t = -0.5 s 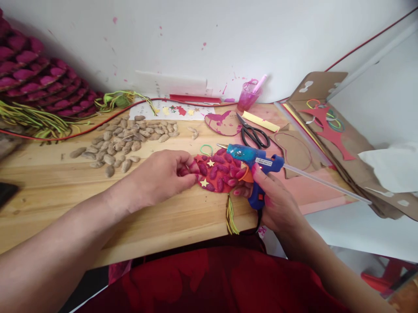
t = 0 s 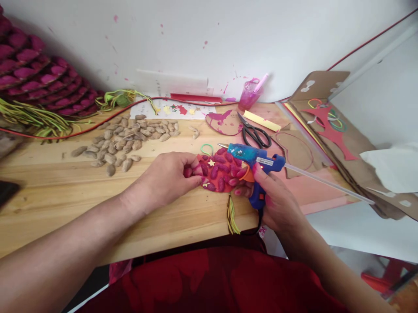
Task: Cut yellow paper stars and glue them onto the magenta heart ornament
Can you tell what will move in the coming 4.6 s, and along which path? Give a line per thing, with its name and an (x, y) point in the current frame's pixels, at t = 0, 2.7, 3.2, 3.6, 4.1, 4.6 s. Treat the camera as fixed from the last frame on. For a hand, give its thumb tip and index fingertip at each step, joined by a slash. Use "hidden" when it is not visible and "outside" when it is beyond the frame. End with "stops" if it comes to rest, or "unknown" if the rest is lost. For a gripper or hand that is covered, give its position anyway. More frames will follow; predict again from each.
left hand: (198, 178)/(193, 181) (160, 95)/(162, 101) (168, 109)/(171, 113) (176, 109)/(184, 113) (184, 110)/(188, 113) (185, 113)/(189, 116)
right hand: (254, 163)/(239, 170) (252, 166)/(240, 176) stops

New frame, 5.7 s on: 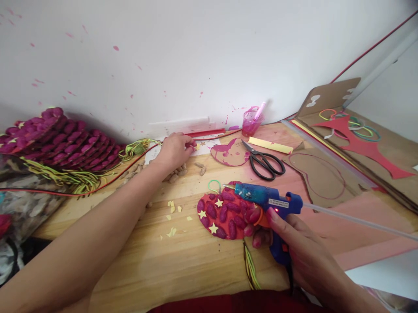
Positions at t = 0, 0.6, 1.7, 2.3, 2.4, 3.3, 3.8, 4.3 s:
blue hot glue gun: (272, 200) (272, 200) (271, 199) (271, 200) (271, 200) (238, 132) (240, 136) (235, 139)
small yellow paper star: hidden hidden hidden hidden hidden hidden (199, 142) (211, 158)
left hand: (192, 148)/(194, 147) (194, 149)/(194, 148) (198, 148)/(198, 147) (200, 148)/(200, 146) (200, 148)/(200, 147) (200, 147)/(200, 146) (199, 141)/(196, 142) (213, 157)/(206, 156)
right hand: (265, 210)/(252, 221) (266, 211)/(252, 223) (264, 209)/(252, 224) (265, 210)/(252, 223) (265, 210)/(253, 224) (232, 120)/(226, 141) (224, 140)/(229, 147) (213, 158)/(220, 151)

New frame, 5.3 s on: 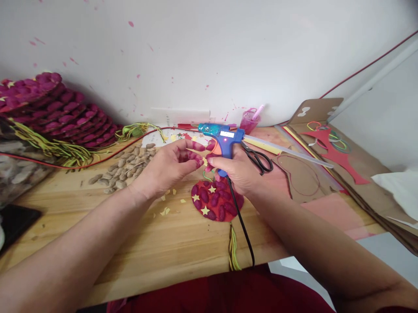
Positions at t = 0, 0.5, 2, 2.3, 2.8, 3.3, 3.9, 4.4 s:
left hand: (205, 161)/(204, 150) (207, 163)/(205, 152) (206, 162)/(204, 151) (208, 161)/(205, 150) (207, 163)/(203, 152) (206, 161)/(204, 157) stops

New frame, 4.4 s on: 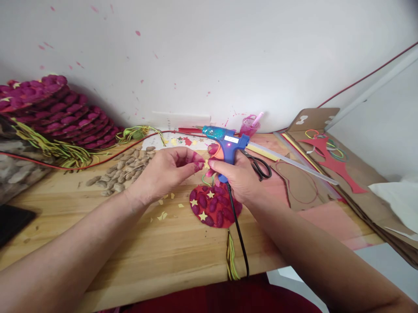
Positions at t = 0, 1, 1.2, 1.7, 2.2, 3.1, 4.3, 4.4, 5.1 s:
right hand: (206, 161)/(212, 152) (205, 161)/(212, 154) (204, 162)/(210, 155) (203, 164)/(208, 157) (204, 164)/(207, 160) (207, 162)/(212, 154) (206, 162)/(212, 154) (206, 162)/(212, 155) (208, 162)/(213, 158)

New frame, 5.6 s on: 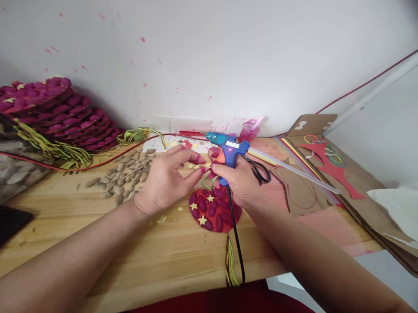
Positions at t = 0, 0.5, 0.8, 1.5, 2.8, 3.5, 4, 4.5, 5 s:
left hand: (205, 168)/(202, 164) (203, 168)/(204, 167) (202, 159)/(199, 165) (205, 164)/(201, 167) (205, 164)/(202, 169) (205, 164)/(202, 170) (203, 164)/(200, 166) (200, 177)/(207, 173) (208, 168)/(206, 165)

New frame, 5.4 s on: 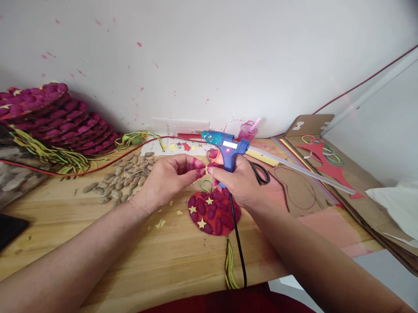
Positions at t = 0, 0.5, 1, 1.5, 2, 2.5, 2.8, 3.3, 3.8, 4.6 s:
small yellow paper star: (206, 170) (205, 169) (205, 170) (205, 170) (206, 171) (205, 174) (205, 175) (203, 176) (198, 178) hidden
left hand: (208, 171)/(204, 168) (205, 172)/(206, 167) (206, 172)/(205, 167) (207, 172)/(208, 167) (208, 174)/(207, 171) (207, 174)/(205, 170) (206, 173)/(204, 172) (208, 171)/(203, 173) (203, 159)/(201, 172) (181, 188)/(187, 190)

